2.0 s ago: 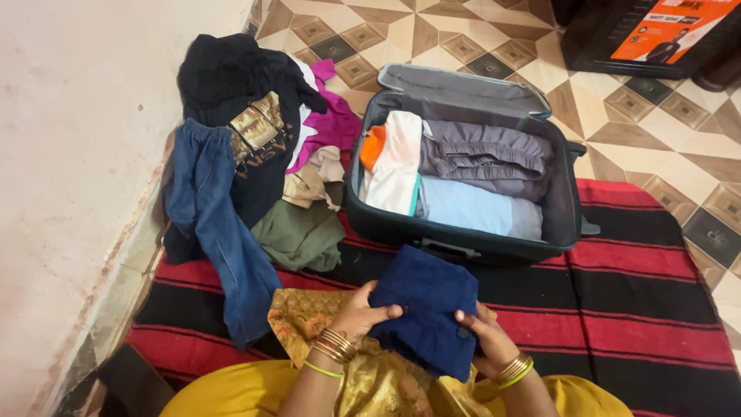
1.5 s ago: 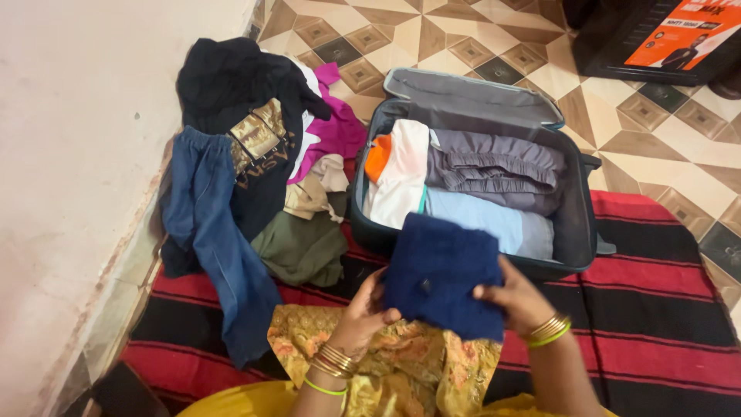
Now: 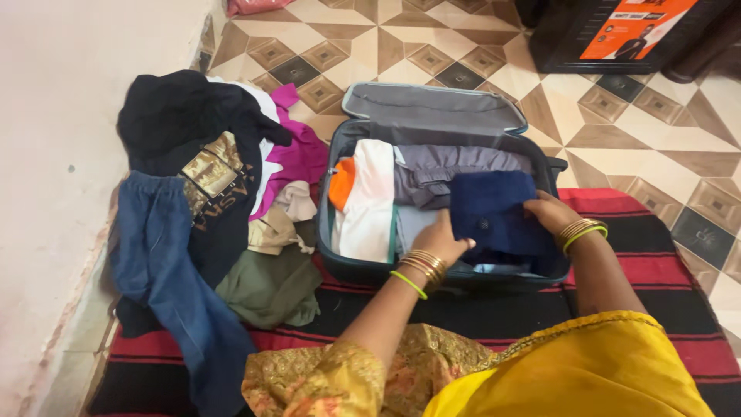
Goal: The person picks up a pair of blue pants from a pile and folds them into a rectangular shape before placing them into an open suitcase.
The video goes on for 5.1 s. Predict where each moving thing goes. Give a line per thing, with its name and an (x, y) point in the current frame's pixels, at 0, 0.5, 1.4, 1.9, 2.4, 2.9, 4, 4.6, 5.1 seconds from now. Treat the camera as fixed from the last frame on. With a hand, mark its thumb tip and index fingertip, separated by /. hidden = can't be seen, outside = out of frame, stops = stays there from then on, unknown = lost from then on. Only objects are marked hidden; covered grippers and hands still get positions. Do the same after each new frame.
folded navy buttoned garment: (498, 217) (512, 226) (503, 227) (499, 234) (518, 242) (491, 248) (499, 267) stops
blue denim pants: (171, 290) (171, 290) (171, 290) (171, 290) (171, 290) (171, 290) (151, 265) outside (475, 398)
left hand: (471, 242)/(447, 214) (489, 253)/(470, 232) (485, 265)/(469, 246) (502, 274)/(484, 256) (428, 335)/(426, 292) (288, 333)/(269, 311) (161, 282)/(154, 265) outside (373, 398)/(371, 352)
right hand: (524, 205)/(521, 204) (530, 232)/(551, 211) (488, 260)/(490, 218) (490, 259)/(494, 216) (499, 233)/(515, 209) (480, 243)/(501, 214) (556, 387)/(550, 375) (435, 358)/(412, 348) (479, 344)/(455, 321)

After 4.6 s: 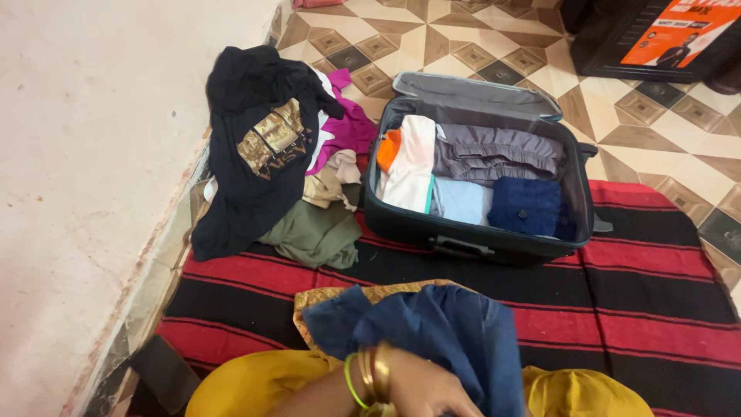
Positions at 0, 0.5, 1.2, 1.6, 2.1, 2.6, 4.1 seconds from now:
blue denim pants: (434, 338) (497, 320) (463, 330) (459, 338) (451, 334) (428, 308) (403, 293)
left hand: outside (416, 302)/(414, 274) (410, 278)/(408, 254) (421, 274)/(426, 255) (420, 289)/(422, 246) (414, 266)/(396, 259) (322, 259)/(308, 257)
right hand: (465, 291)/(445, 285) (504, 275)/(484, 260) (519, 292)/(491, 281) (482, 302)/(480, 262) (459, 274)/(456, 275) (391, 363)/(392, 342) (417, 341)/(447, 297)

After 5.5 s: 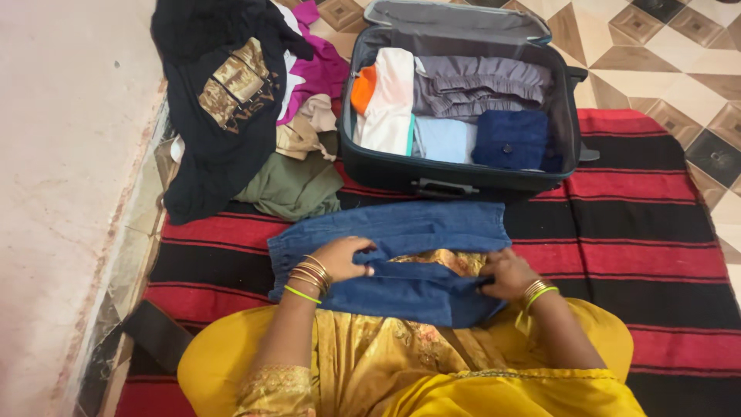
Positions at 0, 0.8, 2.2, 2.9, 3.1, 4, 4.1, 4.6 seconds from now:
blue denim pants: (391, 257) (405, 261) (403, 272) (403, 275) (409, 270) (408, 259) (412, 259) (426, 261)
left hand: (369, 273)/(373, 248) (302, 261)/(303, 247) (334, 250)/(329, 239) (328, 264)/(327, 253) (326, 260)/(324, 251) (320, 273)/(319, 251) (322, 255)/(317, 242) (327, 246)/(328, 229)
right hand: (481, 293)/(479, 271) (529, 279)/(526, 269) (525, 226)/(531, 221) (531, 244)/(536, 240) (527, 254)/(531, 250) (529, 250)/(536, 235) (532, 249)/(538, 235) (535, 259)/(544, 244)

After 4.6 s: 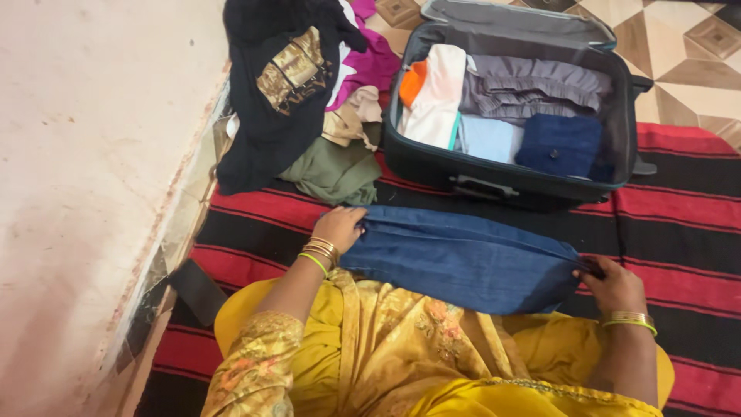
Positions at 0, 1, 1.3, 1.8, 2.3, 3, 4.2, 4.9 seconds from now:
blue denim pants: (457, 258) (450, 255) (449, 252) (439, 215) (450, 193) (418, 242) stops
left hand: (360, 229)/(363, 213) (341, 231)/(346, 211) (338, 219)/(341, 210) (308, 184)/(306, 177) (312, 157)/(315, 148) (308, 251)/(317, 250) (388, 251)/(384, 238) (379, 257)/(378, 243)
right hand: (576, 273)/(588, 259) (574, 272)/(587, 260) (575, 270)/(585, 258) (625, 251)/(633, 247) (620, 224)/(627, 216) (539, 294)/(535, 285) (518, 253)/(541, 254) (509, 260)/(521, 271)

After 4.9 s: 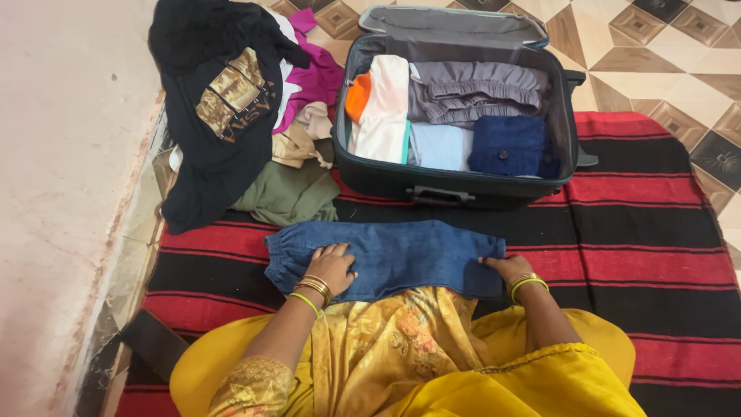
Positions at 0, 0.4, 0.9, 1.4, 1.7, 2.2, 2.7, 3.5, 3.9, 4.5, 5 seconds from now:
blue denim pants: (388, 259) (386, 259) (390, 258) (388, 257) (389, 257) (397, 253) (406, 251) (402, 259) (388, 256) (383, 259) (382, 258)
left hand: (354, 276)/(351, 263) (354, 276)/(351, 263) (354, 277)/(353, 262) (354, 277)/(353, 261) (355, 277)/(354, 261) (359, 274)/(357, 257) (358, 273)/(359, 250) (495, 302)/(486, 264) (486, 300)/(479, 282) (496, 330)/(489, 315) (485, 288)/(482, 278)
right hand: (482, 259)/(494, 268) (480, 262)/(510, 257) (481, 263)/(508, 259) (480, 262)/(500, 264) (488, 259)/(497, 251) (507, 247)/(515, 247) (520, 243)/(528, 241) (506, 247)/(512, 239) (476, 250)/(484, 237) (463, 242)/(463, 238) (477, 246)/(492, 246)

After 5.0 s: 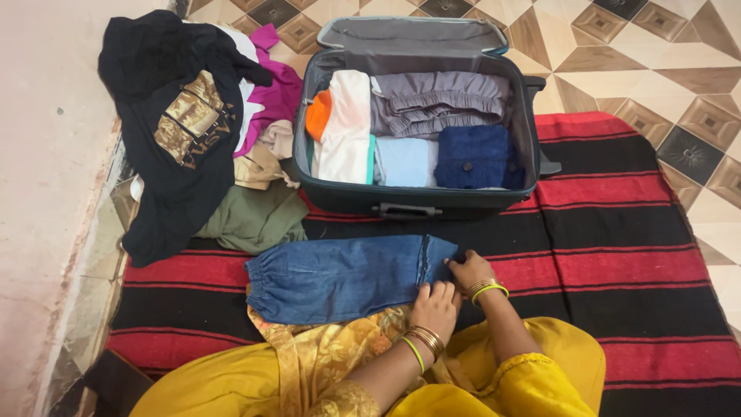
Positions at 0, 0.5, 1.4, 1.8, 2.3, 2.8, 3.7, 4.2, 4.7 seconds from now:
blue denim pants: (351, 277) (351, 277) (356, 277) (356, 279) (376, 284) (367, 285) (375, 287) (367, 283) (357, 284)
left hand: (453, 305)/(451, 295) (454, 298)/(450, 295) (413, 310)/(414, 285) (412, 297)/(416, 287) (442, 322)/(441, 314) (437, 339)/(440, 317) (446, 290)/(440, 264) (430, 285)/(428, 265) (439, 324)/(438, 300)
right hand: (448, 259)/(465, 258) (441, 259)/(453, 272) (452, 258)/(449, 258) (453, 261)/(449, 259) (472, 266)/(478, 268) (453, 266)/(469, 252) (474, 279)/(481, 271) (458, 274)/(477, 254) (438, 277)/(452, 255)

